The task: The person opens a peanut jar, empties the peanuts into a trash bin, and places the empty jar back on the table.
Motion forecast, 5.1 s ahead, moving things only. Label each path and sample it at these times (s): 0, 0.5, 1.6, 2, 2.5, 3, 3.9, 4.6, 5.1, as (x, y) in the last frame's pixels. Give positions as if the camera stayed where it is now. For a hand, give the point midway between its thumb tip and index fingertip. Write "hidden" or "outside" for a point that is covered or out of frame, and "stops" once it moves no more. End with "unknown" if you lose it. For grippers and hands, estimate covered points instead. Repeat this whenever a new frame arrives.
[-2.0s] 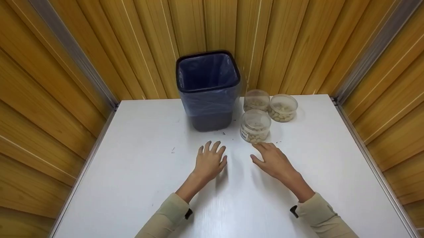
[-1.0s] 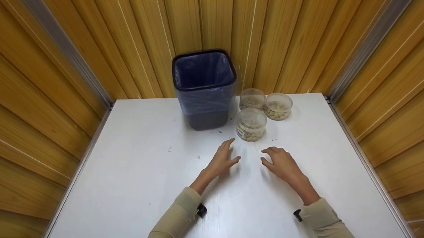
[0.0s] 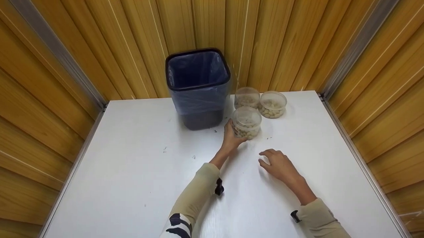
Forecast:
clear plastic peanut jar: (246, 126) (247, 125) (245, 130) (245, 128) (242, 128) (238, 129) (225, 133) (214, 138) (213, 141)
clear round jar lid: (246, 117) (247, 117) (246, 121) (246, 120) (244, 120) (241, 126) (229, 129) (221, 135) (220, 139)
left hand: (243, 130) (244, 126) (247, 129) (247, 128) (245, 128) (240, 132) (227, 135) (219, 141) (219, 145)
right hand: (263, 160) (261, 162) (259, 162) (258, 160) (258, 156) (254, 144) (243, 134) (223, 132) (218, 138)

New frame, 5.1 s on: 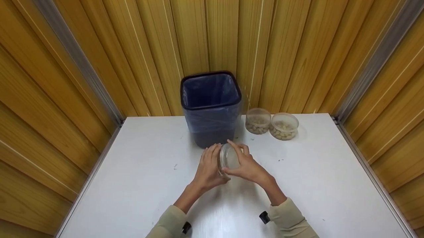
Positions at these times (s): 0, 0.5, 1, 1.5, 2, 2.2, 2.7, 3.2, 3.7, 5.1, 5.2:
clear plastic peanut jar: (223, 160) (221, 160) (226, 163) (225, 162) (225, 160) (224, 160) (222, 159) (224, 161) (221, 161) (214, 156) (214, 156)
clear round jar lid: (230, 159) (228, 159) (233, 161) (234, 160) (234, 157) (233, 157) (230, 157) (233, 158) (232, 159) (241, 166) (241, 166)
left hand: (229, 164) (225, 162) (232, 164) (233, 164) (231, 163) (231, 162) (230, 163) (231, 166) (228, 165) (214, 161) (214, 161)
right hand: (228, 157) (226, 159) (231, 169) (234, 170) (232, 164) (230, 161) (229, 156) (235, 152) (232, 159) (242, 167) (242, 167)

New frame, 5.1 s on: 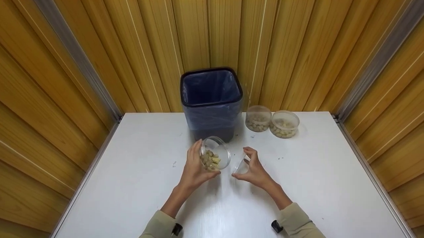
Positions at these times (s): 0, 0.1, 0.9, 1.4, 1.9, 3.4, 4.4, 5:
clear plastic peanut jar: (214, 154) (214, 154) (213, 157) (213, 158) (213, 157) (212, 156) (206, 154) (191, 129)
clear round jar lid: (241, 164) (241, 164) (241, 169) (237, 171) stops
left hand: (214, 159) (214, 159) (214, 161) (213, 162) (213, 161) (213, 161) (206, 158) (192, 135)
right hand: (242, 165) (242, 165) (247, 168) (247, 173) (243, 175) (246, 95) (244, 97) (243, 98)

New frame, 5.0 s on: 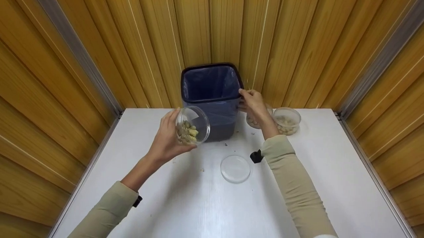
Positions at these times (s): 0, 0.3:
clear plastic peanut jar: (191, 126) (186, 106)
left hand: (191, 131) (186, 112)

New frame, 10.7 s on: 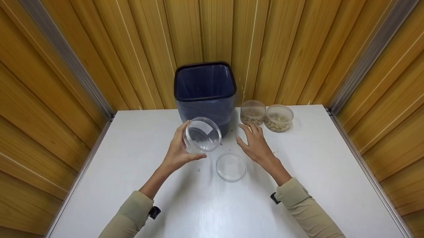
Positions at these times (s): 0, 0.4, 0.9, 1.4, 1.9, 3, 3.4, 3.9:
clear plastic peanut jar: (201, 136) (205, 150) (204, 155) (203, 158) stops
left hand: (202, 141) (205, 155) (204, 158) (203, 161) (199, 160) (210, 148) (227, 151) (244, 151)
right hand: (241, 133) (238, 143) (236, 149) (238, 150) (238, 151) (248, 151) (256, 151) (269, 153)

